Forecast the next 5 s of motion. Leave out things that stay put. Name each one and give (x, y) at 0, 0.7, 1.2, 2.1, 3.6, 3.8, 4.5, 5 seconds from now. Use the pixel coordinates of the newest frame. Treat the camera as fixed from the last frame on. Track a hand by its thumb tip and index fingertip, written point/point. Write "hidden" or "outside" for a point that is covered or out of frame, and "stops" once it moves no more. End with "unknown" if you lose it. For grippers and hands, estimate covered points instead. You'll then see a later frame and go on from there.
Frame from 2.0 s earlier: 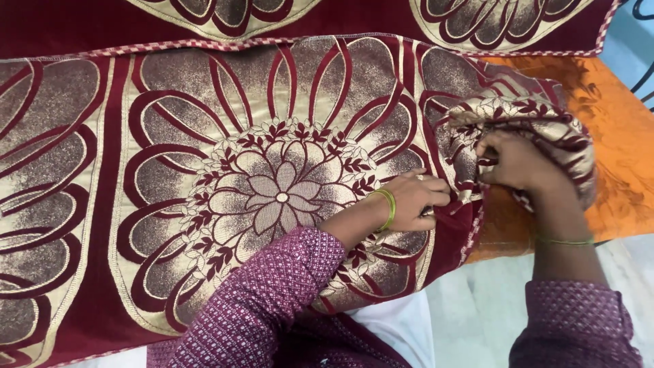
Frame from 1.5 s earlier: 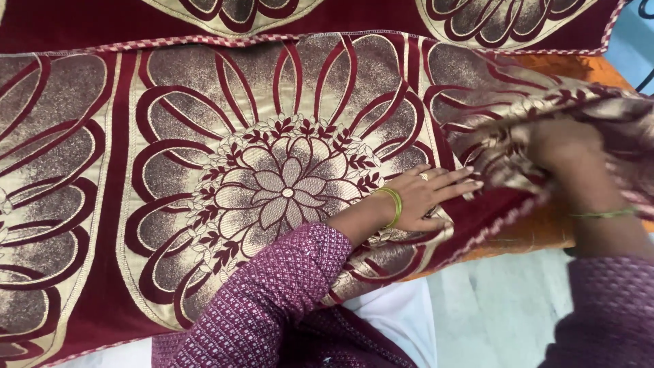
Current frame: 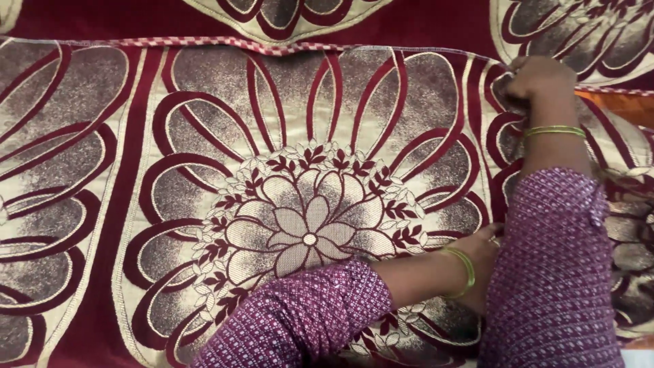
maroon and gold floral sofa cover: (310, 239) (311, 242) (315, 238) (307, 230) (302, 226) stops
left hand: (506, 318)/(535, 277) (484, 309)/(511, 271) (494, 316)/(523, 276) (519, 329)/(532, 257) (522, 338)/(516, 273) (524, 336)/(522, 272) (536, 333)/(547, 284) (548, 340)/(570, 281)
right hand: (513, 84)/(516, 70) (517, 65)/(519, 56) (464, 88)/(478, 59) (515, 200)/(529, 187) (524, 328)/(557, 312) (525, 360)/(554, 334) (538, 358)/(540, 352) (572, 271)/(603, 252)

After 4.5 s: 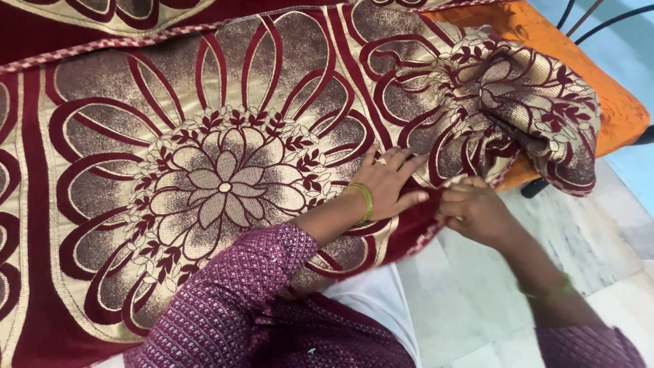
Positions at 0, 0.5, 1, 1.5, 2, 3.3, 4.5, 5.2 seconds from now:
maroon and gold floral sofa cover: (225, 187) (221, 189) (220, 192) (216, 204) (213, 206) (208, 197) (207, 213) (206, 211)
left hand: (424, 200)/(427, 163) (438, 204)/(444, 157) (463, 147)/(442, 96) (455, 132)/(438, 81) (433, 148)/(424, 107) (432, 144)/(423, 108) (456, 102)/(438, 62) (453, 69)/(434, 29)
right hand: (443, 225)/(442, 219) (441, 147)/(454, 123) (464, 63)/(486, 44) (473, 25)/(477, 25) (467, 31)/(469, 19) (470, 42)/(500, 36) (477, 10)/(493, 2) (460, 27)/(459, 8)

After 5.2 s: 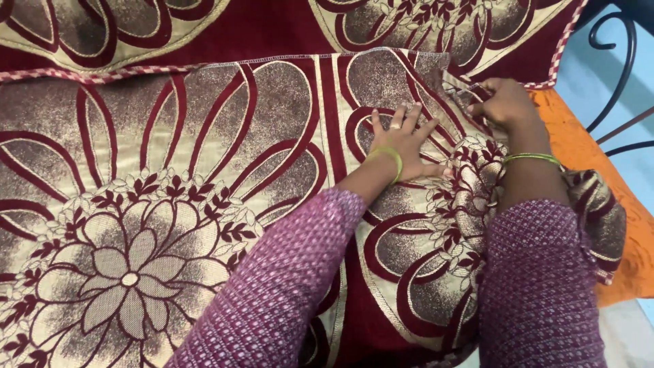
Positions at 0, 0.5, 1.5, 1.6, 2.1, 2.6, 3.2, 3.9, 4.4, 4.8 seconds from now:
maroon and gold floral sofa cover: (130, 278) (126, 285) (125, 288) (125, 289) (126, 286) (120, 292) (126, 287) (124, 290) (127, 280) (130, 272)
left hand: (450, 171)/(438, 116) (447, 163)/(435, 120) (447, 164)/(435, 120) (447, 165)/(435, 121) (445, 164)/(434, 122) (444, 163)/(432, 120) (443, 155)/(425, 115) (423, 169)/(423, 122) (435, 172)/(428, 148) (464, 214)/(478, 179)
right hand: (474, 111)/(477, 89) (532, 66)/(551, 67) (571, 60)/(576, 57) (562, 57)/(575, 59) (533, 94)/(549, 86) (573, 72)/(593, 56) (464, 82)/(465, 69) (482, 100)/(504, 91) (489, 141)/(520, 129) (480, 163)/(509, 150)

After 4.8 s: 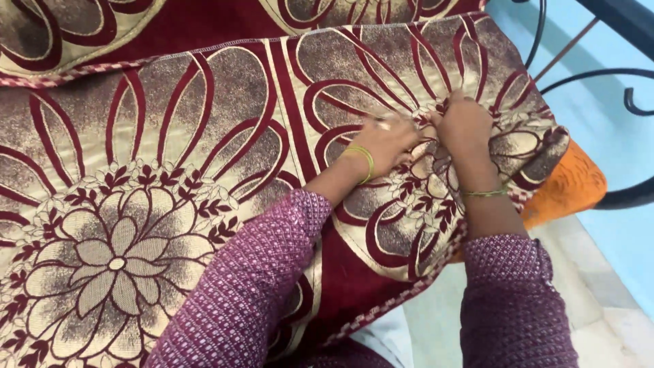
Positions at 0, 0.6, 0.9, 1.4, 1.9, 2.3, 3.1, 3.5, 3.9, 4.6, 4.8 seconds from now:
left hand: (417, 164)/(426, 132) (433, 166)/(431, 134) (447, 178)/(453, 155) (444, 198)/(443, 155) (443, 198)/(450, 154) (446, 194)/(449, 149) (452, 206)/(462, 162) (446, 212)/(465, 178) (450, 225)/(474, 190) (447, 224)/(469, 190) (447, 225)/(468, 191)
right hand: (429, 120)/(453, 105) (485, 130)/(522, 114) (514, 136)/(540, 120) (488, 130)/(493, 115) (493, 135)/(510, 146) (577, 133)/(570, 128) (551, 153)/(543, 167) (619, 163)/(626, 149) (596, 160)/(600, 144) (604, 150)/(620, 157) (589, 158)/(613, 163)

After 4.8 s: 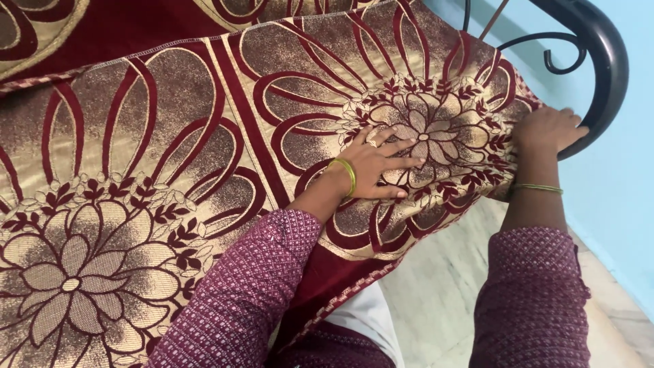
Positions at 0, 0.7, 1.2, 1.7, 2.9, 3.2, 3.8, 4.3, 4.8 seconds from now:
maroon and gold floral sofa cover: (71, 284) (69, 287) (67, 291) (67, 300) (68, 286) (68, 287) (60, 311) (58, 311) (86, 284)
left hand: (405, 196)/(420, 162) (402, 197)/(418, 164) (407, 199)/(419, 163) (404, 221)/(418, 186) (410, 225)/(431, 181) (353, 122)/(331, 89) (225, 54)/(220, 42) (218, 50)/(210, 40) (203, 40)/(202, 23)
right hand: (525, 118)/(545, 120) (538, 98)/(561, 96) (468, 73)/(467, 70) (471, 17)/(472, 17) (456, 77)/(475, 64) (456, 80)/(472, 60) (446, 35)/(455, 21) (435, 32)/(445, 21) (438, 31)/(447, 14)

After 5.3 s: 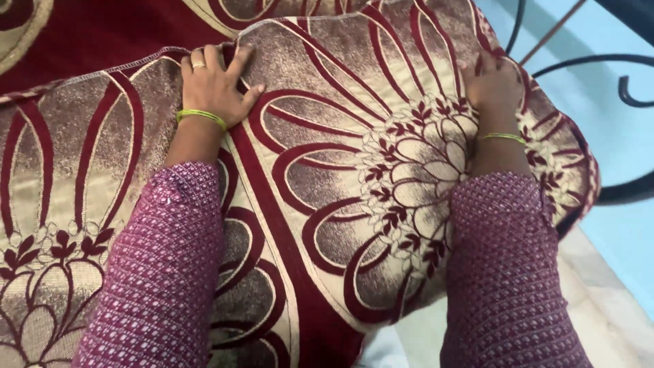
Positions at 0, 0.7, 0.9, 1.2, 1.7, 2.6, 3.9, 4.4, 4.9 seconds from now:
maroon and gold floral sofa cover: (56, 337) (33, 363) (33, 367) outside (47, 361) (251, 254) (268, 214) (153, 294) (36, 348)
left hand: (264, 87)/(244, 47) (459, 274)/(471, 209) (473, 296)/(496, 227) (467, 291)/(492, 224) (468, 290)/(494, 247) (463, 287)/(488, 240) (384, 318)/(443, 286) (363, 321)/(429, 299) (369, 319)/(425, 296)
right hand: (466, 69)/(485, 55) (539, 112)/(555, 111) (564, 136)/(566, 127) (583, 176)/(581, 151) (589, 185)/(590, 171) (529, 228)/(528, 207) (446, 271)/(432, 237) (506, 227)/(530, 229) (520, 188)/(562, 181)

